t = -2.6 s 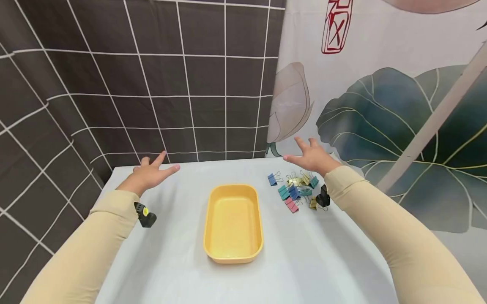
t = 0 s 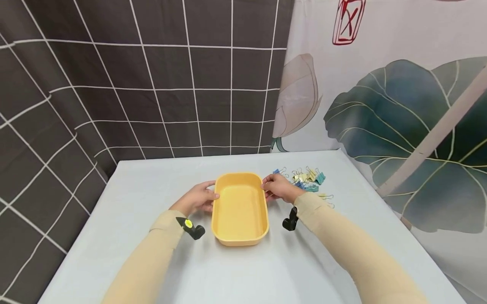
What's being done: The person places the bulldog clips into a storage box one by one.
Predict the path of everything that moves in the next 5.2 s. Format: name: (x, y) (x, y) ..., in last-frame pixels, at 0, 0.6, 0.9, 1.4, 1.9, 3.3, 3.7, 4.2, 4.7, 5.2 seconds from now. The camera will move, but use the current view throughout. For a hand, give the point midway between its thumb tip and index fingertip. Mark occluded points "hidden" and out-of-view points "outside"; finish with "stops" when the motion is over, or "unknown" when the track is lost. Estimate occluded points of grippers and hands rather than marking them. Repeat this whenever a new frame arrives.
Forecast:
yellow storage box: (240, 209) (240, 196) (240, 192) stops
blue bulldog clip: (276, 172) (276, 172) (276, 172) (276, 172) (276, 172) (276, 172) (277, 173) (278, 173) (277, 168) (269, 163)
left hand: (221, 190) (221, 179) (221, 175) (222, 172) (221, 178) (220, 188) stops
right hand: (265, 186) (263, 175) (263, 171) (262, 167) (274, 161) (287, 168) (284, 171) (285, 172) (285, 167) (277, 162)

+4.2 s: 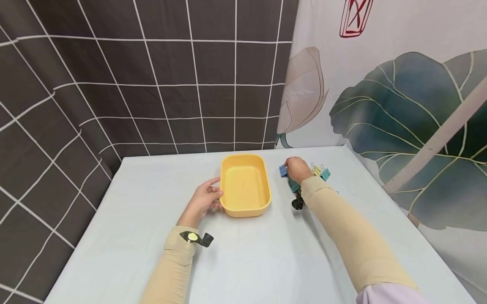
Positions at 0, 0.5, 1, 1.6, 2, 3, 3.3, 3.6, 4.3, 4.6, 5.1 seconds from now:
blue bulldog clip: (283, 170) (281, 165) (274, 160) (262, 159) (254, 161) (237, 169) (236, 171) (233, 174) stops
right hand: (289, 168) (290, 163) (282, 158) (269, 156) (260, 159) (243, 167) (240, 166) (239, 163) (259, 150) (278, 150) (302, 155)

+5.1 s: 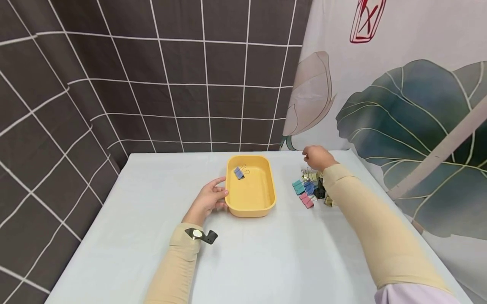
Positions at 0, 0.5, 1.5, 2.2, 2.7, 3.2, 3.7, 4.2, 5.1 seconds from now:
wide yellow bulldog clip: (309, 177) (309, 177) (309, 178) (305, 173) (299, 167) (287, 165) (278, 164) (268, 166) (260, 171)
right hand: (308, 158) (313, 165) (311, 169) (309, 163) (301, 157) (288, 154) (278, 152) (268, 154) (260, 159)

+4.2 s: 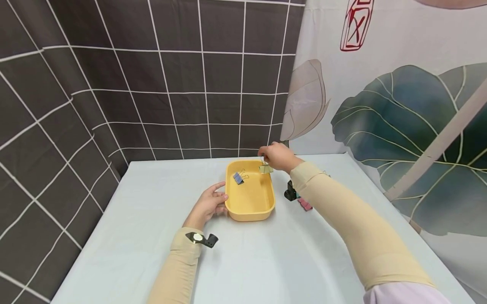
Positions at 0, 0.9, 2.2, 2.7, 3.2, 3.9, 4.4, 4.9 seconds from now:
wide yellow bulldog clip: (266, 169) (258, 175) (252, 182) stops
right hand: (266, 158) (258, 163) (269, 161) (293, 158) (313, 163) (316, 171) stops

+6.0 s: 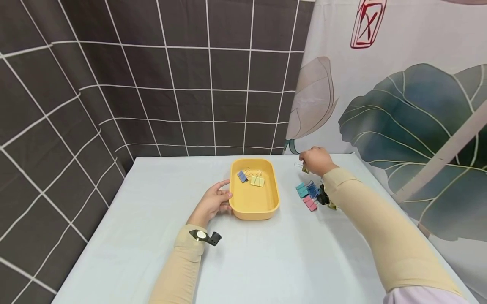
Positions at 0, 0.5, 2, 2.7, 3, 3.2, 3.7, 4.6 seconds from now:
yellow bulldog clip: (306, 169) (294, 167) (271, 167) (267, 171) (265, 176) stops
right hand: (306, 163) (294, 161) (270, 161) (268, 165) (269, 165) (270, 164) (283, 159) (332, 163)

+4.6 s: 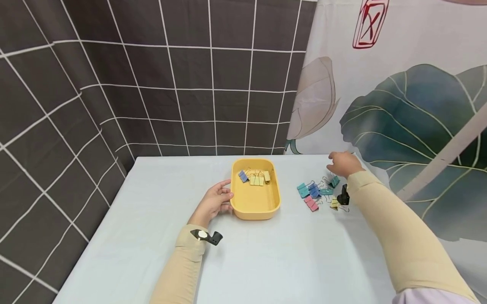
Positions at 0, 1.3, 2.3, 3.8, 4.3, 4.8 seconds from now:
teal bulldog clip: (335, 182) (333, 183) (334, 177) (300, 171) (289, 172) (280, 175)
right hand: (334, 164) (339, 178) (340, 172) (304, 166) (292, 167) (282, 169)

